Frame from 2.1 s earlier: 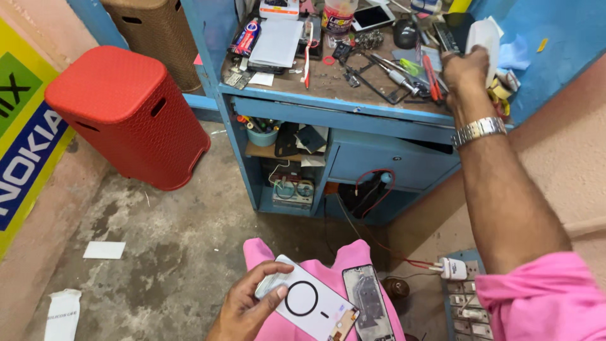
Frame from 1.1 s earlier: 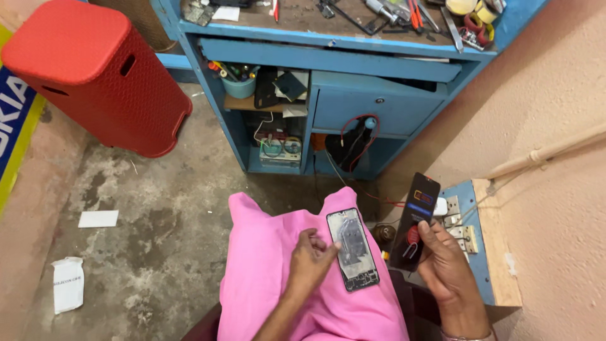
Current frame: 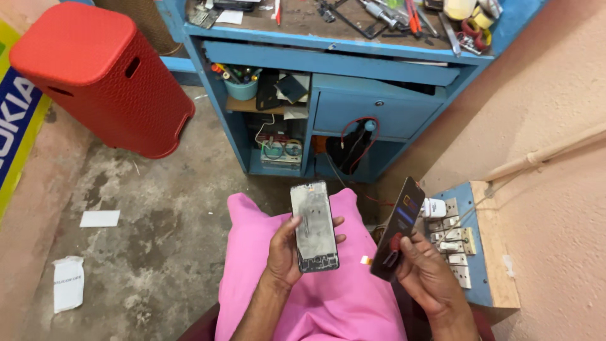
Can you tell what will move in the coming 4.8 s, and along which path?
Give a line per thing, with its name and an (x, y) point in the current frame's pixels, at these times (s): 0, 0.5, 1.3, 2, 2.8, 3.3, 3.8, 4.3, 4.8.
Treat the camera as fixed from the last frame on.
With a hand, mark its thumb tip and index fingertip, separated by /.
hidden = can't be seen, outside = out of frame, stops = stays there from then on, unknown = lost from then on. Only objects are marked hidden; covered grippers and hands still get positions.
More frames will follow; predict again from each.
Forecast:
black replacement phone screen: (398, 229) (337, 229) (331, 225) (329, 224) (332, 224) (336, 223) (341, 221) (332, 229) (333, 231)
opened phone body: (314, 226) (307, 220) (303, 223) (301, 225) (302, 225) (314, 223) (315, 223) (312, 231) (311, 232)
left hand: (298, 215)/(325, 201) (272, 201)/(316, 189) (282, 207)/(322, 197) (288, 204)/(326, 199) (288, 202)/(314, 182) (298, 198)/(304, 180) (297, 196)/(325, 181) (298, 207)/(336, 205) (298, 212)/(336, 210)
right hand: (405, 238)/(396, 227) (344, 238)/(338, 230) (341, 234)/(334, 223) (340, 233)/(333, 224) (341, 233)/(335, 224) (347, 228)/(339, 223) (350, 228)/(342, 221) (347, 237)/(339, 224) (348, 240)/(341, 228)

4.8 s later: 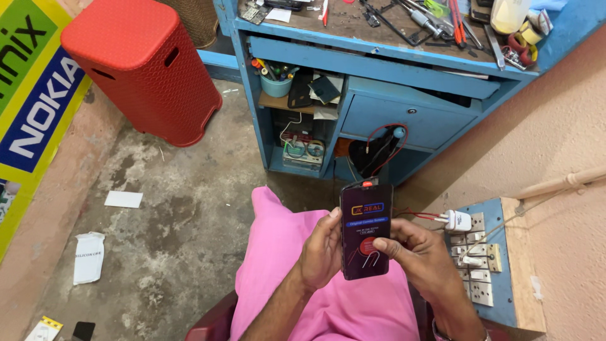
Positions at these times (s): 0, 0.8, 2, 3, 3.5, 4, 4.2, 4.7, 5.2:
black replacement phone screen: (365, 231) (363, 230) (367, 256) (368, 264) (363, 263) (327, 200) (332, 209) (330, 225) (330, 235)
opened phone body: (345, 230) (359, 231) (365, 256) (367, 262) (362, 261) (327, 200) (333, 207) (331, 221) (330, 230)
left hand: (333, 209)/(372, 211) (353, 220)/(375, 197) (356, 227)/(359, 223) (360, 239)/(366, 230) (356, 232)/(356, 222) (289, 181)/(297, 171) (292, 196)/(298, 184) (291, 216)/(296, 205) (300, 223)/(305, 212)
right hand: (379, 242)/(371, 230) (374, 243)/(389, 221) (388, 243)/(375, 233) (391, 234)/(381, 219) (386, 234)/(376, 216) (371, 226)/(363, 220) (378, 233)/(369, 220) (381, 239)/(371, 228) (384, 241)/(374, 234)

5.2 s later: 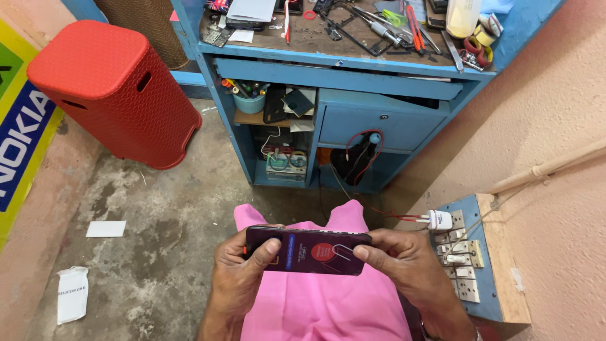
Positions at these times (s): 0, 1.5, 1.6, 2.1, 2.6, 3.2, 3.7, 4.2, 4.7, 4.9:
opened phone body: (307, 246) (346, 279) stops
left hand: (276, 242)/(280, 230) (332, 240)/(339, 230) (332, 239)/(339, 231) (334, 240)/(338, 234) (334, 243)/(337, 236) stops
right hand: (360, 252)/(351, 246) (355, 258)/(346, 245) (356, 259)/(346, 247) (353, 262)/(346, 248) (352, 263)/(347, 249) (351, 267)/(345, 257) stops

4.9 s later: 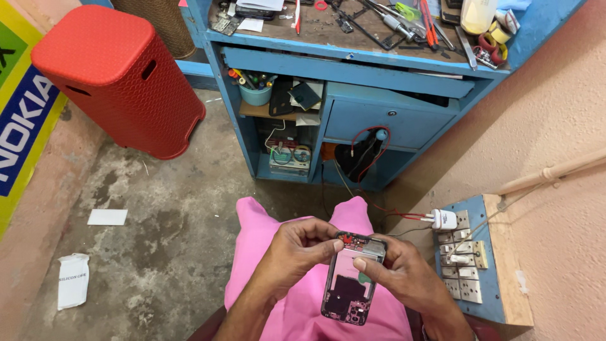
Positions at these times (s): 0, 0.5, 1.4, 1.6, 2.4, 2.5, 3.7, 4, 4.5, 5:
opened phone body: (353, 278) (353, 280) (352, 287) (350, 280) (307, 230) (305, 230) (304, 225) (302, 226) (302, 228) (287, 227)
left hand: (339, 242)/(342, 236) (341, 242)/(341, 239) (343, 247)/(344, 241) (342, 259)/(338, 236) (321, 238)/(315, 209) (310, 234)/(312, 206) (311, 227)/(324, 204) (311, 230)/(321, 206) (312, 234)/(322, 207) (291, 221)/(306, 201)
right hand: (356, 264)/(350, 255) (356, 265)/(350, 255) (361, 267)/(351, 254) (364, 256)/(353, 243) (342, 251)/(330, 237) (337, 258)/(324, 244) (343, 255)/(342, 248) (343, 251)/(340, 240) (340, 250)/(333, 246) (339, 263)/(337, 251)

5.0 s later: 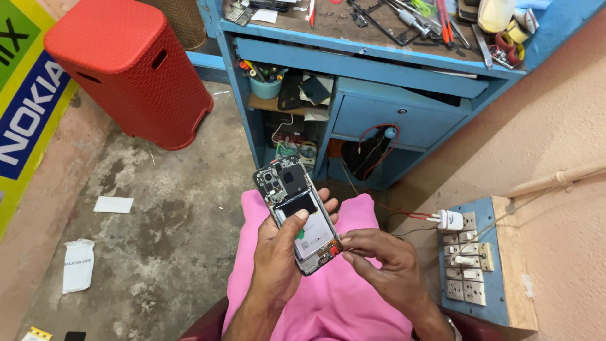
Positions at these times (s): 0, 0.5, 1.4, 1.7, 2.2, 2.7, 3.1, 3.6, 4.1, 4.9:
opened phone body: (297, 216) (303, 215) (309, 217) (310, 217) (313, 220) (301, 216) (301, 216) (305, 216) (307, 217) (312, 219)
left hand: (302, 211)/(317, 191) (312, 215)/(325, 195) (318, 219)/(327, 195) (320, 222)/(331, 196) (323, 227)/(336, 201) (307, 213)/(320, 190) (309, 216)/(321, 192) (312, 213)/(325, 192) (316, 215)/(329, 194) (323, 224)/(332, 197)
right hand: (347, 255)/(346, 244) (344, 257)/(342, 246) (345, 251)/(344, 242) (347, 248)/(342, 235) (344, 250)/(339, 243) (357, 249)/(356, 233) (349, 256)/(344, 246) (354, 252)/(348, 243) stops

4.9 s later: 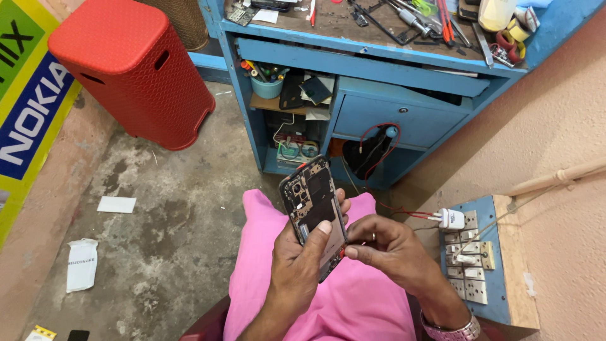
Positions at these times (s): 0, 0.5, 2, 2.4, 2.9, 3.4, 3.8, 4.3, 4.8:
opened phone body: (313, 218) (316, 221) (297, 224) (301, 236) (294, 232) (290, 226) (296, 226) stops
left hand: (324, 223)/(332, 196) (324, 229)/(337, 199) (314, 234)/(323, 232) (328, 248)/(334, 246) (318, 242)/(323, 237) (304, 230)/(309, 228) (305, 226)/(310, 224) (310, 232)/(316, 230) (315, 233)/(322, 236)
right hand: (351, 253)/(351, 241) (353, 253)/(343, 249) (358, 241)/(346, 238) (355, 242)/(346, 240) (358, 243)/(347, 240) (363, 241)/(347, 231) (346, 247)/(353, 242) (349, 250)/(356, 240) (350, 252)/(352, 242)

